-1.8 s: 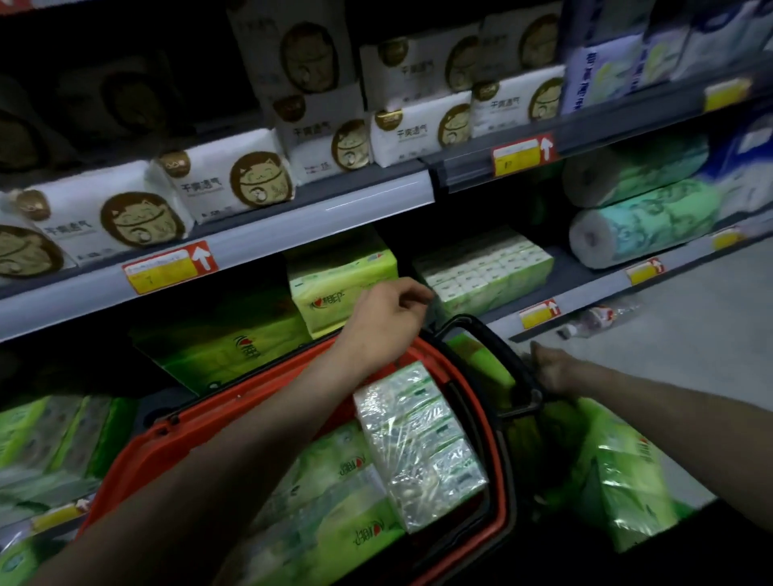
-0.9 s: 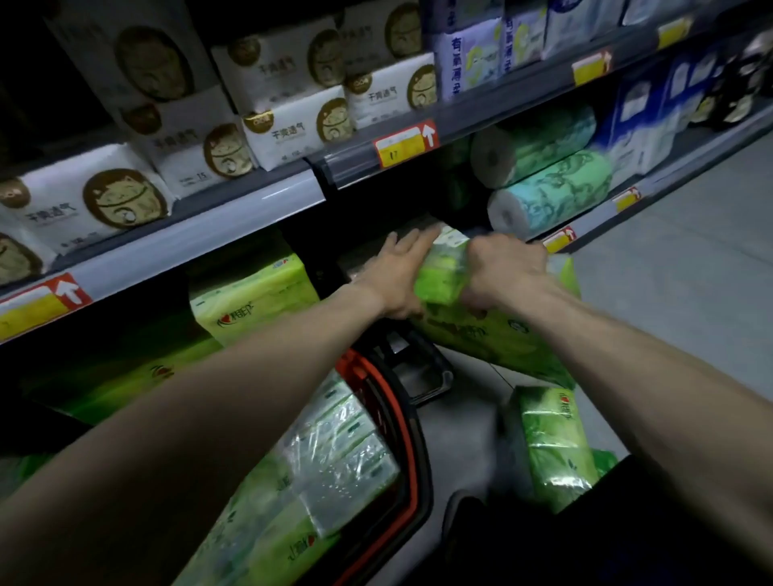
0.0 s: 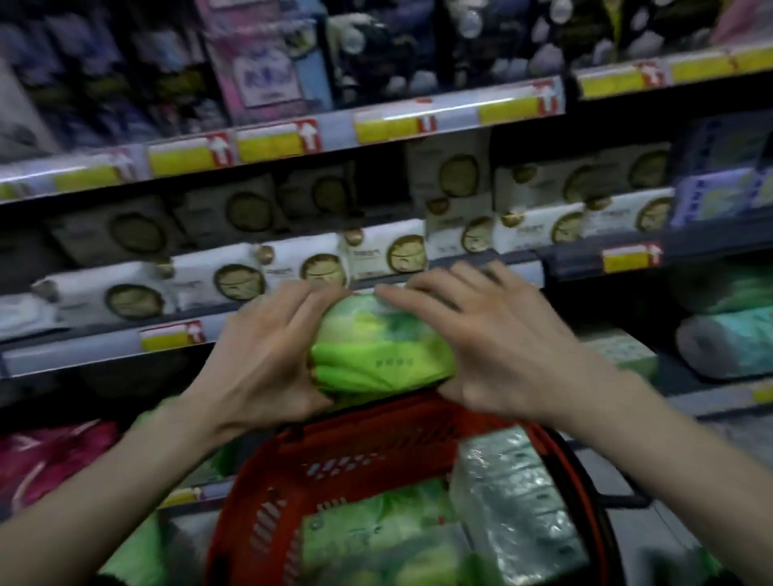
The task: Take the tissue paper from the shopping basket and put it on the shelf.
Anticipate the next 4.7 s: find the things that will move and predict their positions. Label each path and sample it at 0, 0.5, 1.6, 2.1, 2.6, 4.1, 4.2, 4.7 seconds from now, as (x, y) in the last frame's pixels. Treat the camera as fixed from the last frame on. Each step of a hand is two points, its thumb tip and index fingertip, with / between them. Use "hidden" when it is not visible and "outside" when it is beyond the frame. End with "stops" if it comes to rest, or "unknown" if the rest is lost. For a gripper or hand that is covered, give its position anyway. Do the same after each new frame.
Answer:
large green tissue pack: (384, 347) (309, 394) (343, 380) (342, 378) (329, 374) stops
left hand: (348, 381)/(342, 292) (270, 441)/(264, 379) (316, 399)/(305, 357) (307, 402)/(266, 376) (295, 418)/(297, 420) (355, 482)/(359, 446) (363, 517)/(364, 472) (373, 510)/(373, 454)
right hand: (445, 380)/(390, 286) (408, 453)/(328, 377) (388, 384)/(372, 361) (366, 392)/(384, 403) (374, 396)/(393, 391) (401, 479)/(397, 477) (394, 495)/(388, 485) (414, 434)/(427, 384)

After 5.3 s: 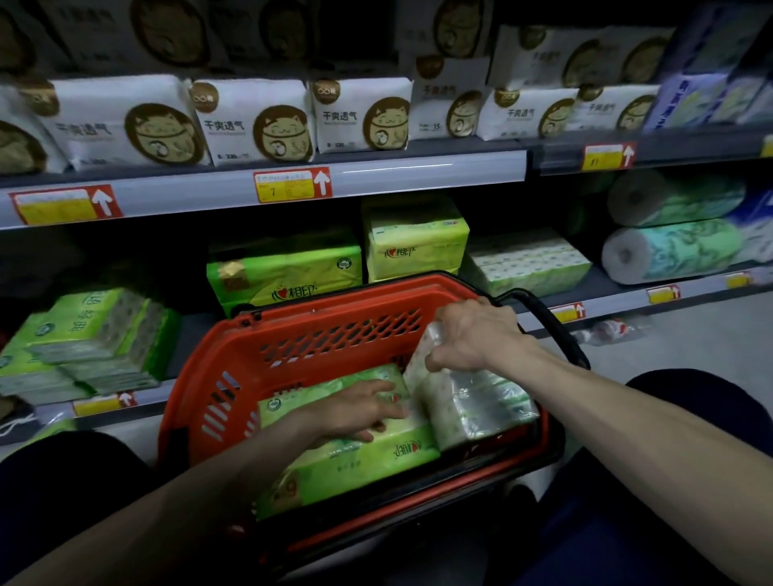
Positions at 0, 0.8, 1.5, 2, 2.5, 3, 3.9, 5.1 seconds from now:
green and white pocket tissue multipack: (471, 389) (452, 301) (421, 310) (574, 259) (604, 263) (573, 245) (542, 240) (550, 243)
left hand: (411, 408)/(398, 381) (358, 286)/(384, 296) (352, 281)/(372, 305) (553, 205)/(560, 227) (594, 221)/(604, 248) (564, 224)/(532, 239) (515, 259)/(495, 263) (684, 256)/(694, 243)
right hand: (426, 362)/(442, 335) (521, 217)/(511, 235) (530, 251)/(502, 285) (706, 198)/(684, 238) (662, 235)/(641, 259) (610, 226)/(597, 253) (573, 248)/(570, 251) (745, 248)/(723, 238)

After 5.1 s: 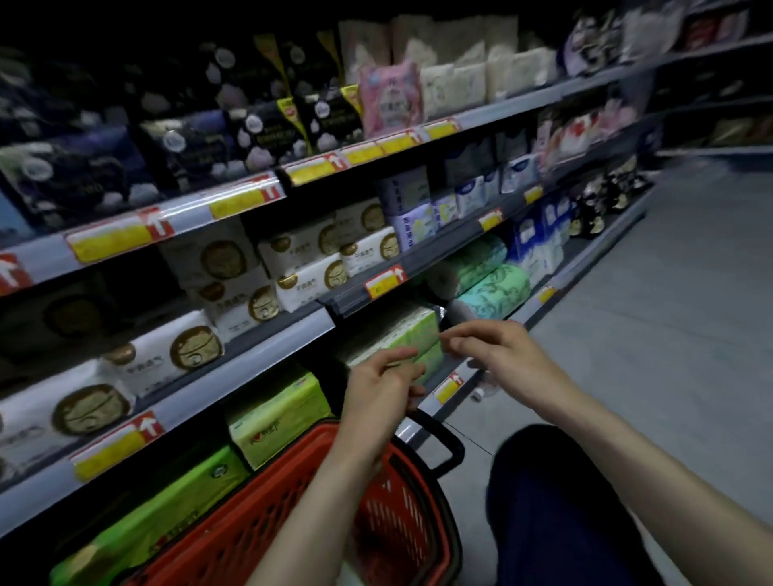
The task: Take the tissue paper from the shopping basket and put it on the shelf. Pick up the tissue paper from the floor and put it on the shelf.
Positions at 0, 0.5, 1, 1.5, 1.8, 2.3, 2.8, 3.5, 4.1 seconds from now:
slim green tissue pack: hidden outside (647, 575) (729, 562) (740, 403) (399, 420) outside outside outside
left hand: (420, 365)/(422, 352) (664, 407)/(672, 409) outside (682, 576)/outside (686, 416)/(696, 438) (350, 436)/(353, 434) outside outside outside
right hand: (451, 341)/(438, 340) (677, 448)/(655, 444) outside outside (721, 490)/(705, 459) (419, 367)/(413, 361) outside outside outside

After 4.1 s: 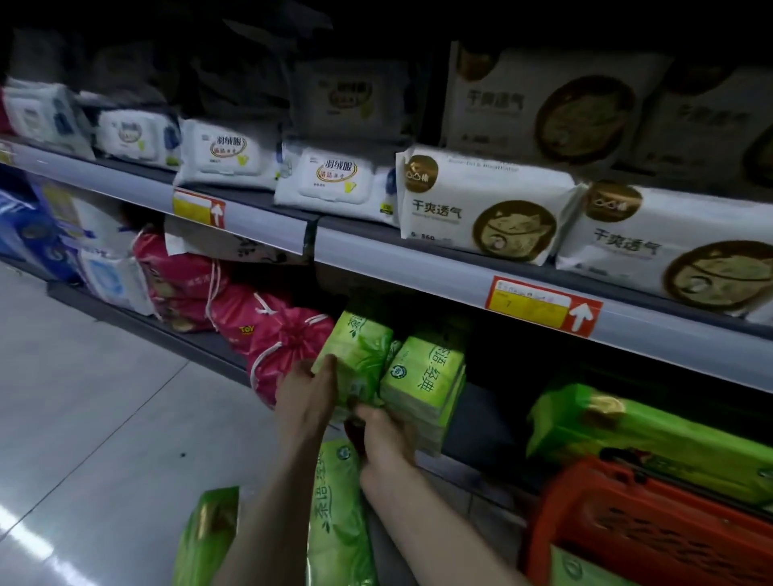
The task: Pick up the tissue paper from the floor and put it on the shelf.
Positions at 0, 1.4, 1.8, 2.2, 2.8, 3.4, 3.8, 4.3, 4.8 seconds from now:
left hand: (330, 349)/(328, 368) (675, 440)/(672, 433) unknown
right hand: (340, 396)/(358, 402) (700, 472)/(681, 478) unknown

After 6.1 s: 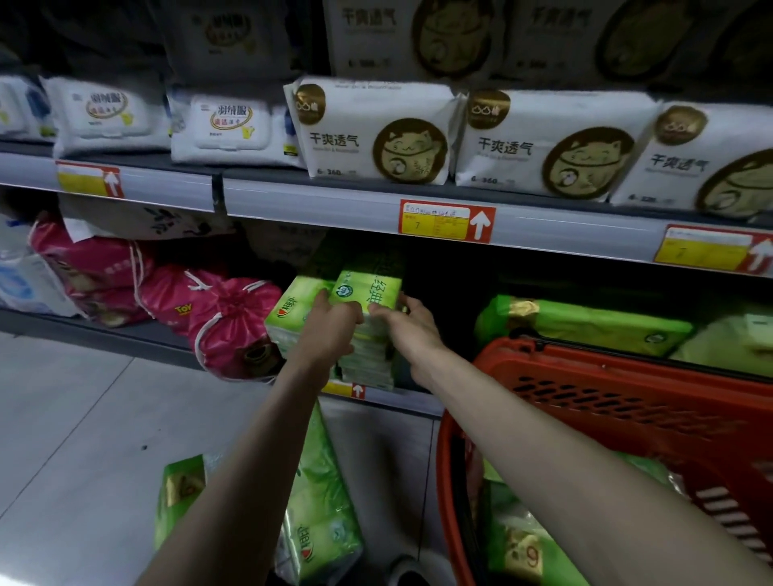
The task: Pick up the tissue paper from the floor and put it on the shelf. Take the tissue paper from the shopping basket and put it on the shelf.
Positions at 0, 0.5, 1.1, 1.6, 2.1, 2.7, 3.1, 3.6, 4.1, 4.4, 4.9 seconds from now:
large green tissue pack: (537, 546) (537, 546) (537, 546) (557, 528) (564, 526) (659, 441) (667, 436) (710, 433) (742, 453) (766, 414) (621, 439)
left hand: (361, 315)/(325, 288) (410, 318)/(381, 291) (709, 497)/(693, 451) (565, 584)/(569, 487) outside/(575, 496) (723, 519)/(759, 377) (724, 484)/(757, 333) (689, 394)/(607, 397) outside/(651, 488) (727, 496)/(644, 397) (493, 352)/(480, 346)
right hand: (367, 304)/(387, 296) (449, 332)/(445, 340) (745, 499)/(706, 475) outside/(633, 505) outside/(628, 514) (771, 558)/outside (702, 492)/(735, 371) outside outside outside outside

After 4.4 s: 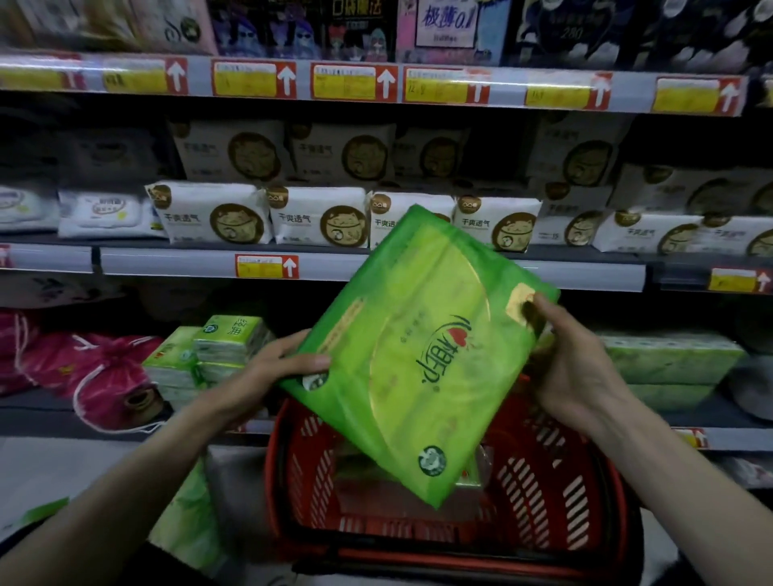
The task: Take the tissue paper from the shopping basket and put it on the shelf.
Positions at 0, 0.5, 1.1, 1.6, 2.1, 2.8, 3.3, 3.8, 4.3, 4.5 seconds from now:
large green tissue pack: (423, 353) (385, 397) (405, 338) (405, 325) (406, 329) (406, 320) (409, 314) (410, 311) (408, 318) (408, 318)
left hand: (329, 369)/(349, 349) (274, 340)/(292, 348) (344, 336)/(357, 351) (337, 312)/(344, 319) (358, 355)/(361, 366) (370, 325)/(380, 331) (377, 314)/(388, 316) (390, 316)/(395, 319) (373, 349)/(379, 351) (347, 373)/(358, 372)
right hand: (526, 302)/(501, 305) (470, 386)/(457, 395) (460, 333)/(448, 351) (459, 310)/(454, 331) (449, 358)/(455, 353) (466, 335)/(457, 343) (443, 324)/(440, 313) (435, 332)/(437, 314) (406, 352)/(409, 340) (388, 368)/(386, 362)

